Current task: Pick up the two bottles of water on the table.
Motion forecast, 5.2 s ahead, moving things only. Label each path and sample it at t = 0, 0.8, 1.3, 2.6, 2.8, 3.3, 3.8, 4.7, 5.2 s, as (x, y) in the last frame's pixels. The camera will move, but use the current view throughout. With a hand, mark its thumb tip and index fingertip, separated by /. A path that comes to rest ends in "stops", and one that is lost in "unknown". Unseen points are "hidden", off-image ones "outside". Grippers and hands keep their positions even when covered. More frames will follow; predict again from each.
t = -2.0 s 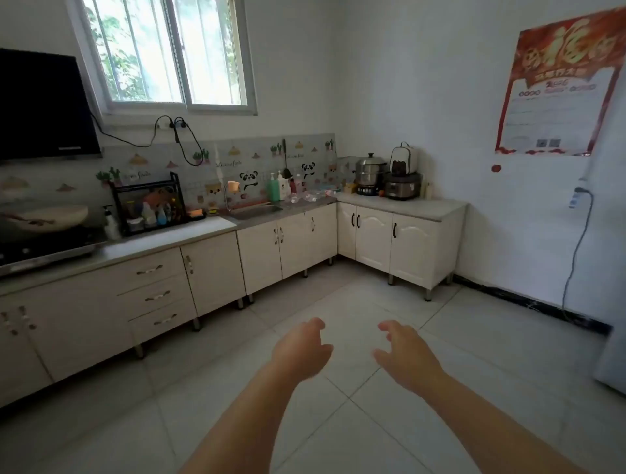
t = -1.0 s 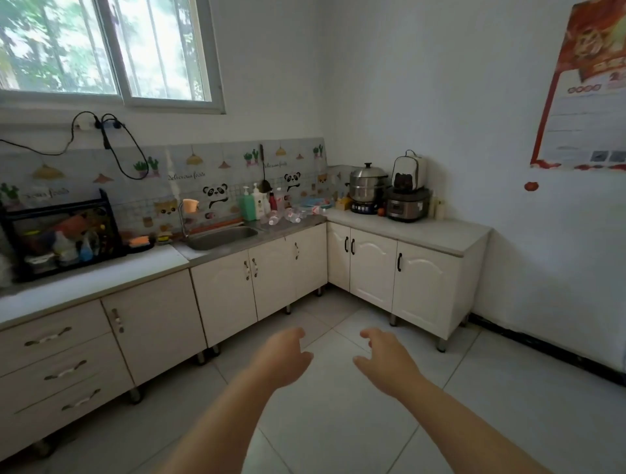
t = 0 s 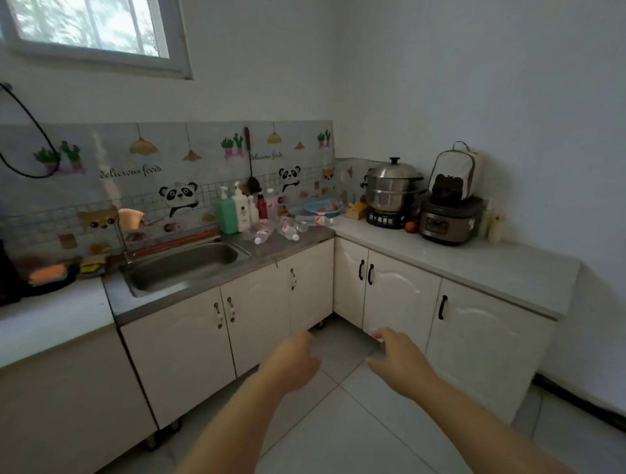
clear water bottle with red label: (263, 234) (263, 234) (263, 234) (263, 234) (263, 234) (263, 234) (263, 234) (270, 234) (271, 214)
clear water bottle with red label: (288, 231) (288, 231) (288, 231) (288, 231) (288, 231) (288, 231) (286, 226) (285, 209) (285, 203)
left hand: (317, 356)/(308, 335) (312, 239)/(305, 233) (300, 216)/(297, 215) (273, 219)/(270, 217) (270, 220)/(267, 218) (271, 222)/(267, 220) (261, 224)/(265, 221) (267, 235)/(276, 235) (276, 215)/(272, 209)
right hand: (364, 356)/(372, 330) (330, 238)/(335, 231) (316, 216)/(318, 211) (288, 219)/(283, 215) (289, 222)/(281, 219) (291, 230)/(283, 233) (287, 225)/(281, 225) (283, 214)/(282, 206) (282, 206)/(284, 201)

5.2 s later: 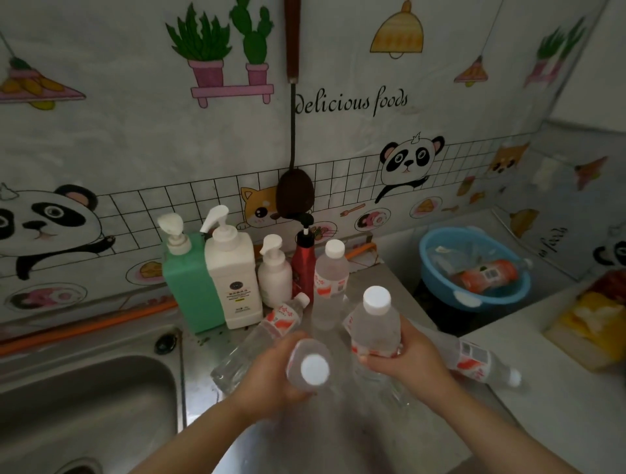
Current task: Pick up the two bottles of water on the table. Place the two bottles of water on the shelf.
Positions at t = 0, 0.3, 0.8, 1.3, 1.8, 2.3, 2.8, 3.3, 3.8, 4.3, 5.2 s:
clear water bottle with red label: (307, 369) (297, 358) (278, 357) (232, 445) outside hidden hidden hidden hidden hidden hidden
clear water bottle with red label: (375, 338) (372, 336) (353, 338) (316, 378) outside hidden hidden hidden hidden hidden hidden
left hand: (324, 390)/(318, 341) (319, 363)/(300, 322) (301, 346)/(276, 319) (263, 421)/(215, 408) outside unknown
right hand: (355, 361)/(372, 313) (353, 358)/(371, 311) (333, 357)/(348, 323) (294, 409)/(297, 362) outside unknown

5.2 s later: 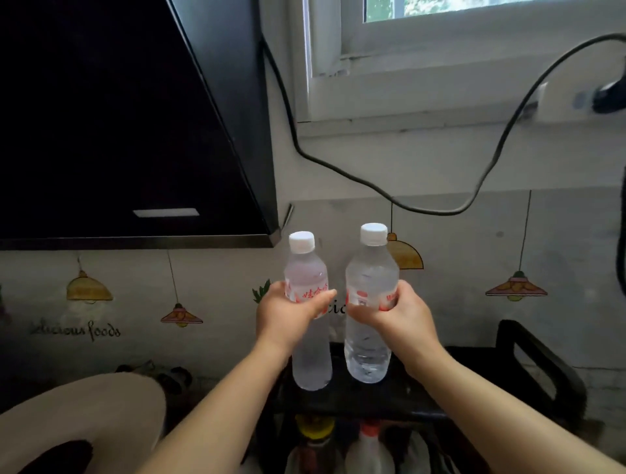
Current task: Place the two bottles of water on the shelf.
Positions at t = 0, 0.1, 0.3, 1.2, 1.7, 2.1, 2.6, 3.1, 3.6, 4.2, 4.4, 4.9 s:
clear water bottle with red label: (371, 304) (365, 308) (359, 309) (359, 316) (355, 314) (355, 315) (348, 315) stops
left hand: (335, 291)/(318, 290) (335, 294)/(319, 290) (335, 299)/(318, 292) (343, 339)/(315, 316) (335, 341)/(314, 323) (333, 340)/(316, 319) (326, 335)/(303, 315) (324, 337)/(303, 319) (325, 336)/(302, 318) (326, 338)/(303, 316) (326, 338)/(304, 314) (334, 337)/(293, 302)
right hand: (350, 304)/(370, 286) (345, 308)/(366, 290) (340, 311)/(363, 294) (349, 355)/(355, 327) (327, 358)/(353, 330) (343, 363)/(361, 328) (332, 358)/(359, 327) (324, 350)/(370, 329) (326, 351)/(361, 326) (327, 353)/(356, 314) (327, 339)/(366, 308) (336, 349)/(354, 318)

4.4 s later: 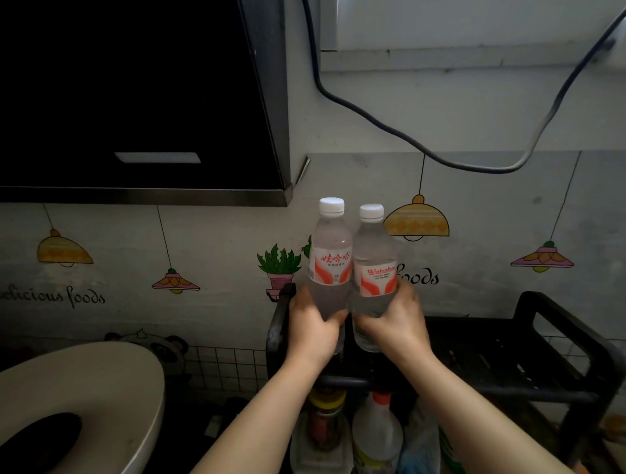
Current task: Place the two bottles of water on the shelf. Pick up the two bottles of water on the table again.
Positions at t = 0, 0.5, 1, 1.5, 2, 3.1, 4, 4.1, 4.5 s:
left hand: (345, 308)/(318, 283) (354, 308)/(307, 269) (348, 304)/(311, 269) (341, 305)/(316, 270) (328, 306)/(313, 268) (342, 317)/(302, 275) (464, 415)/(447, 359) (514, 451)/(494, 387) outside
right hand: (347, 309)/(385, 277) (358, 321)/(377, 288) (375, 323)/(372, 287) (365, 319)/(376, 284) (368, 315)/(366, 280) (364, 315)/(372, 285) (473, 415)/(474, 364) (525, 454)/(522, 394) outside

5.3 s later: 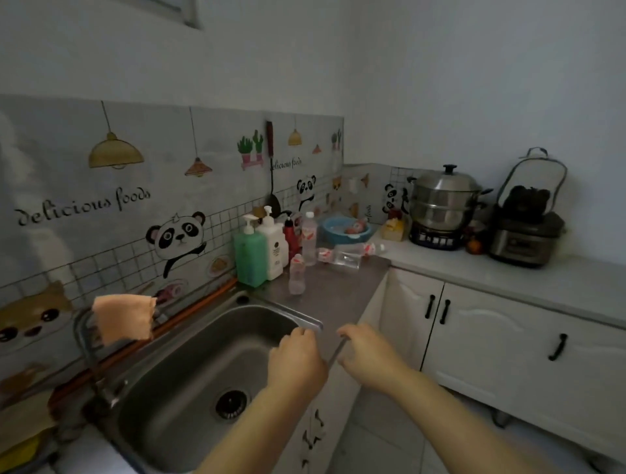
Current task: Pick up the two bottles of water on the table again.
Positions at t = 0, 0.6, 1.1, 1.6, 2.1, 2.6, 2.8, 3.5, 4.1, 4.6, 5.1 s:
clear water bottle with red label: (296, 275) (296, 275) (296, 275) (296, 275) (297, 272) (297, 273) (297, 263) (302, 255) (307, 261) (333, 263) (342, 250)
clear water bottle with red label: (309, 238) (309, 238) (309, 238) (309, 238) (310, 237) (310, 240) (313, 238) (316, 246) (330, 247) (365, 241) (377, 243)
left hand: (323, 354)/(317, 335) (345, 271)/(339, 267) (339, 258)/(332, 256) (317, 262)/(303, 253) (306, 267)/(287, 261) (305, 267)/(289, 264) (308, 257)/(291, 256) (319, 254)/(302, 246) (324, 259)/(305, 255) (349, 259)/(330, 257) (359, 247)/(338, 245)
right hand: (341, 356)/(334, 330) (363, 274)/(354, 264) (354, 256)/(347, 249) (332, 249)/(326, 245) (305, 238)/(313, 228) (305, 240)/(311, 232) (308, 237)/(312, 229) (315, 244)/(314, 236) (330, 247)/(327, 233) (362, 241)/(365, 231) (373, 242)/(376, 232)

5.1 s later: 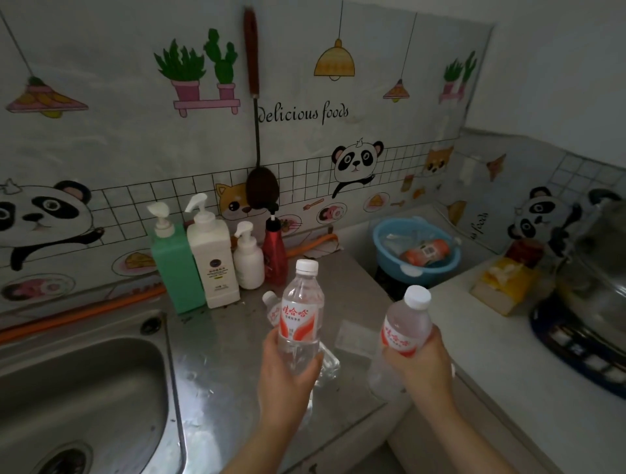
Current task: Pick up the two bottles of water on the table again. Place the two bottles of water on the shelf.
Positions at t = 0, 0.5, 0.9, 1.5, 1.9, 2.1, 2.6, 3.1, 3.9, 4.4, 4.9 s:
clear water bottle with red label: (298, 335) (285, 311) (153, 331) hidden hidden hidden hidden hidden hidden hidden hidden
clear water bottle with red label: (400, 343) (376, 316) (263, 319) outside hidden hidden hidden hidden hidden hidden hidden
left hand: (324, 354)/(286, 325) (312, 335)/(263, 300) (202, 348)/(130, 312) unknown
right hand: (380, 347)/(406, 321) (356, 318)/(389, 286) (236, 320)/(262, 277) outside unknown

